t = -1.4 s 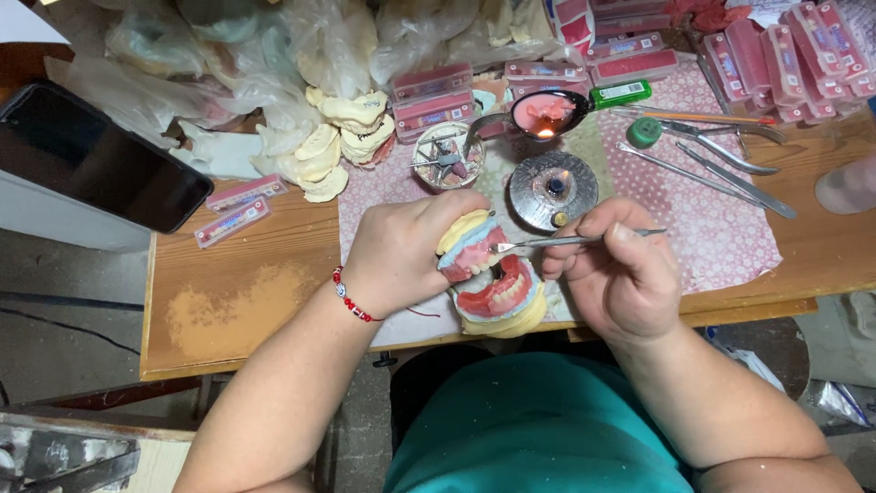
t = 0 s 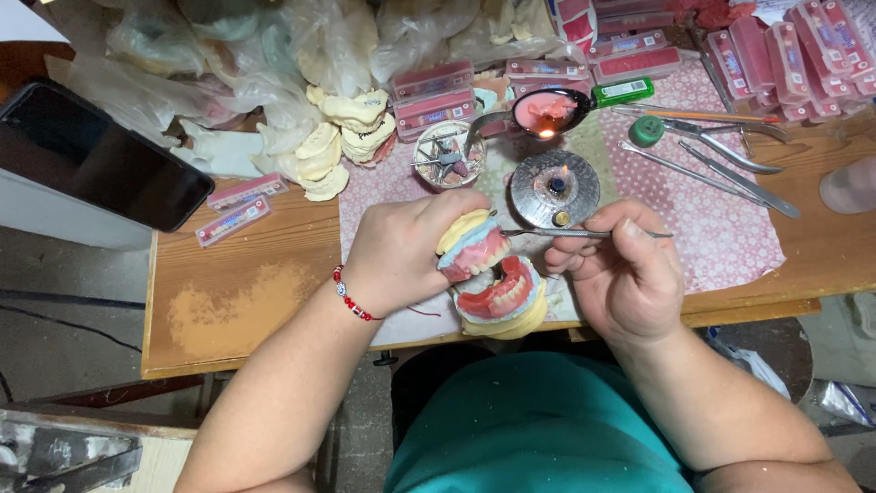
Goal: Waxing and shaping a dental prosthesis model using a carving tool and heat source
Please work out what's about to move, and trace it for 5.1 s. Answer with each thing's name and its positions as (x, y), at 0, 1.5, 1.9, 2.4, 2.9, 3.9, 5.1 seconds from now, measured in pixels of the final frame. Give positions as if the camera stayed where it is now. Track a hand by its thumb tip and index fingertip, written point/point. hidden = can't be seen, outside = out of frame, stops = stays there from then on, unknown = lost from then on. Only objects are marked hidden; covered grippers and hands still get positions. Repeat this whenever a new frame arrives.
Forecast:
dental articulator with wax denture models: (490, 274) (487, 274) (476, 278) (473, 297) (457, 323) (447, 336) (447, 336)
metal wax carving tool: (586, 234) (642, 170) (646, 172) (659, 170) (657, 173) (588, 249) (704, 125)
left hand: (487, 257)/(489, 205) (479, 255)/(479, 209) (486, 249)/(481, 208) (491, 271)/(487, 213) (486, 306)/(500, 251) (472, 327)/(507, 277) (475, 325)/(504, 279)
right hand: (627, 230)/(594, 225) (638, 158)/(631, 159) (638, 162)/(619, 157) (661, 154)/(633, 163) (670, 150)/(633, 167) (601, 247)/(579, 242) (710, 100)/(685, 106)

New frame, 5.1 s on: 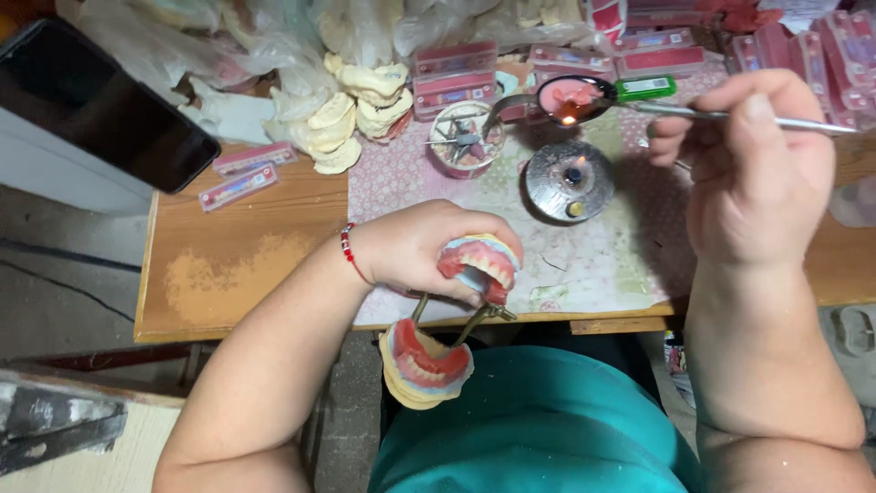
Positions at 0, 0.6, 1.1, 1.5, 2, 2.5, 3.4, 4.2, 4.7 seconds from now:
dental articulator with wax denture models: (453, 318) (470, 249) (471, 229) (472, 225) (483, 258) (487, 261) (484, 266) (485, 265) (426, 215)
metal wax carving tool: (739, 118) (742, 146) (673, 204) (664, 208) stops
left hand: (483, 308)/(515, 264) (490, 226)/(476, 156) (481, 200)/(452, 132) (481, 198)/(448, 131) (494, 235)/(497, 184) (491, 217)/(514, 192) (478, 211)/(510, 196) (485, 216)/(512, 195) (431, 191)/(389, 137)
right hand: (746, 93)/(717, 100) (723, 151)/(706, 134) (671, 209)/(669, 199) (580, 276)/(599, 240) (490, 322)/(521, 204) (493, 325)/(519, 208) (493, 317)/(521, 208) (500, 336)/(521, 207) (489, 299)/(504, 207)

